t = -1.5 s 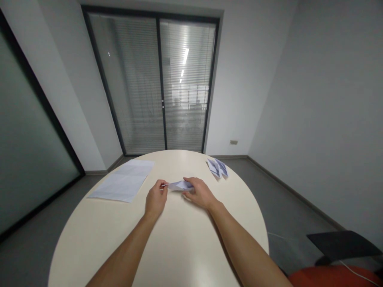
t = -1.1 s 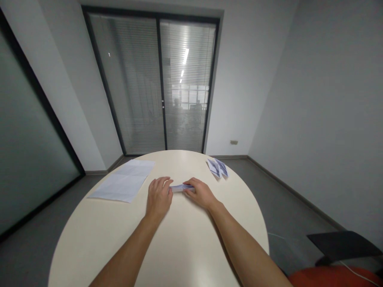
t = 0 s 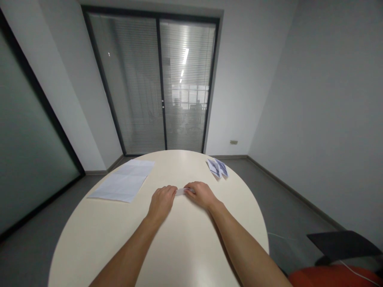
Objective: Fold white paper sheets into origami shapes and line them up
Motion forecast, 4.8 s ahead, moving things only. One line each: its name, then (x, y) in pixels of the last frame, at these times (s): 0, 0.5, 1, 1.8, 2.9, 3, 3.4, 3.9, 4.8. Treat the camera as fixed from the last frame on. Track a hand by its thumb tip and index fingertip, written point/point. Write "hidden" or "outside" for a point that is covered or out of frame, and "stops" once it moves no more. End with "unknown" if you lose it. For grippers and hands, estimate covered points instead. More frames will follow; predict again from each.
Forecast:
folded white paper boat: (181, 191) (181, 191) (181, 188) (181, 187) (203, 167) stops
white paper sheet: (123, 181) (123, 181) (123, 181) (123, 181) (123, 181) (123, 181) (123, 180) (169, 197) (183, 222)
left hand: (175, 192)/(177, 192) (174, 194)/(179, 186) (180, 200)/(181, 191) (179, 200)/(176, 189) (179, 198)/(174, 189) (177, 197)/(173, 188) (153, 190)/(144, 185) (195, 208)/(197, 211) (175, 196)/(176, 189)
right hand: (186, 191)/(183, 190) (187, 189)/(184, 185) (188, 191)/(185, 181) (189, 194)/(188, 184) (207, 179)/(204, 172) (207, 179)/(204, 173) (201, 179)/(198, 178) (185, 188)/(183, 182) (178, 201)/(175, 189)

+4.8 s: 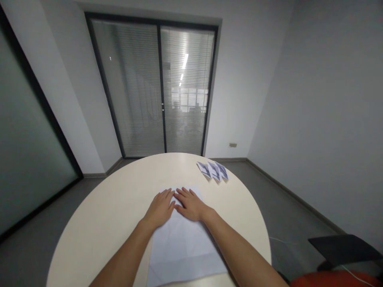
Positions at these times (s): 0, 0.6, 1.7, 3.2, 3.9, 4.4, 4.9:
white paper sheet: (181, 227) (183, 216) (177, 202) (175, 204) (175, 205) (176, 204) (178, 193)
left hand: (173, 200)/(175, 193) (177, 204)/(177, 194) (174, 203)/(173, 193) (171, 201)/(170, 192) (169, 196)/(172, 187) (164, 189)/(166, 188) (161, 184)/(156, 179)
right hand: (176, 206)/(174, 193) (186, 193)/(186, 184) (178, 203)/(179, 190) (177, 203)/(183, 188) (180, 200)/(178, 193) (185, 197)/(184, 196) (194, 182)/(192, 180)

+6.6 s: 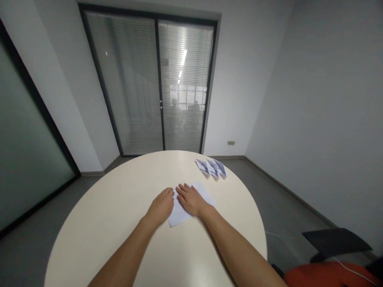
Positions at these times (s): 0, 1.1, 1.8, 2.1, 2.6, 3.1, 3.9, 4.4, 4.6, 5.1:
white paper sheet: (184, 204) (179, 202) (175, 190) (176, 190) (176, 190) (177, 183) (176, 184) (173, 183) (176, 183) (177, 184)
left hand: (171, 198)/(176, 194) (173, 199)/(177, 189) (169, 196)/(170, 188) (169, 192)/(171, 190) (173, 195)/(173, 185) (174, 188)/(172, 180) (171, 183)/(169, 176) (162, 180)/(161, 174) (172, 184)/(173, 176) (172, 187)/(173, 181)
right hand: (178, 197)/(176, 189) (177, 202)/(174, 190) (175, 205)/(175, 189) (174, 201)/(178, 187) (177, 196)/(179, 183) (177, 191)/(179, 178) (178, 190)/(178, 176) (177, 189)/(178, 176) (178, 189)/(178, 176) (183, 184)/(181, 177)

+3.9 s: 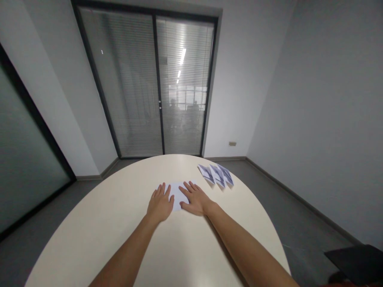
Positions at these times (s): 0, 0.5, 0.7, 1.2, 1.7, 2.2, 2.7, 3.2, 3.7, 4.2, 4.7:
white paper sheet: (178, 196) (174, 196) (178, 196) (180, 197) (178, 196) (177, 195) (179, 198) (179, 197) (180, 192) (181, 200) (178, 210)
left hand: (172, 196)/(169, 186) (162, 193)/(161, 185) (174, 198)/(174, 187) (173, 201)/(174, 192) (172, 200)/(175, 192) (174, 202)/(175, 192) (177, 208)/(178, 195) (178, 212)/(180, 200) (175, 198)/(174, 203) (171, 183)/(168, 194) (167, 195)/(162, 200)
right hand: (180, 205)/(180, 187) (180, 204)/(180, 187) (180, 204)/(180, 187) (187, 198)/(184, 189) (184, 207)/(180, 195) (183, 207)/(180, 194) (183, 214)/(180, 194) (184, 213)/(181, 197) (193, 200)/(188, 201) (194, 180)/(194, 181) (186, 193)/(185, 186)

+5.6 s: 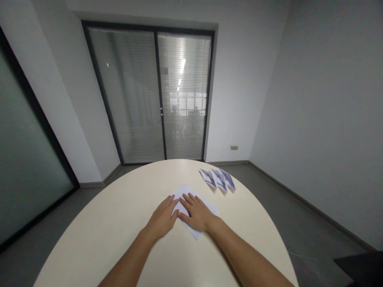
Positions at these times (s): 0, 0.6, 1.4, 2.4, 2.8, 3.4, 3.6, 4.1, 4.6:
white paper sheet: (189, 211) (185, 217) (182, 216) (182, 215) (182, 215) (180, 214) (180, 214) (180, 212) (181, 210)
left hand: (177, 210)/(179, 200) (178, 209)/(182, 200) (173, 208)/(168, 196) (180, 213)/(179, 201) (179, 212)/(176, 201) stops
right hand: (178, 214)/(179, 198) (180, 216)/(177, 199) (183, 211)/(182, 196) (183, 211)/(182, 196) (184, 211)/(179, 207) (185, 211)/(180, 204) (184, 212)/(180, 203) (183, 235)/(180, 208) (187, 222)/(182, 210)

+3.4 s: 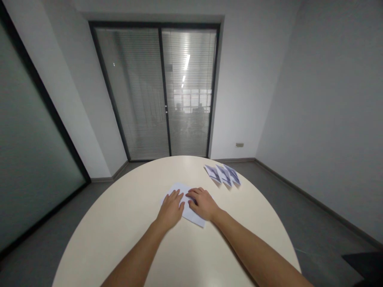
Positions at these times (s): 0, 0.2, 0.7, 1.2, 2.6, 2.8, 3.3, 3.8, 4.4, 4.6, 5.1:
white paper sheet: (186, 205) (186, 205) (186, 203) (186, 201) (187, 196) stops
left hand: (183, 203)/(184, 194) (183, 203)/(182, 193) (183, 202)/(181, 193) (181, 202)/(181, 195) (189, 209)/(189, 209) (187, 206)/(190, 206) (186, 206)/(189, 203) (189, 205)/(193, 202) (189, 210)/(192, 204) (187, 212)/(192, 204) (185, 212)/(192, 205)
right hand: (190, 202)/(186, 196) (190, 203)/(185, 195) (189, 223)/(185, 199) (192, 212)/(188, 201) (196, 211)/(194, 208) (196, 212)/(193, 205) (200, 199)/(198, 190) (196, 201)/(192, 199) (194, 202)/(196, 194) (196, 201)/(196, 195) (192, 215)/(194, 193)

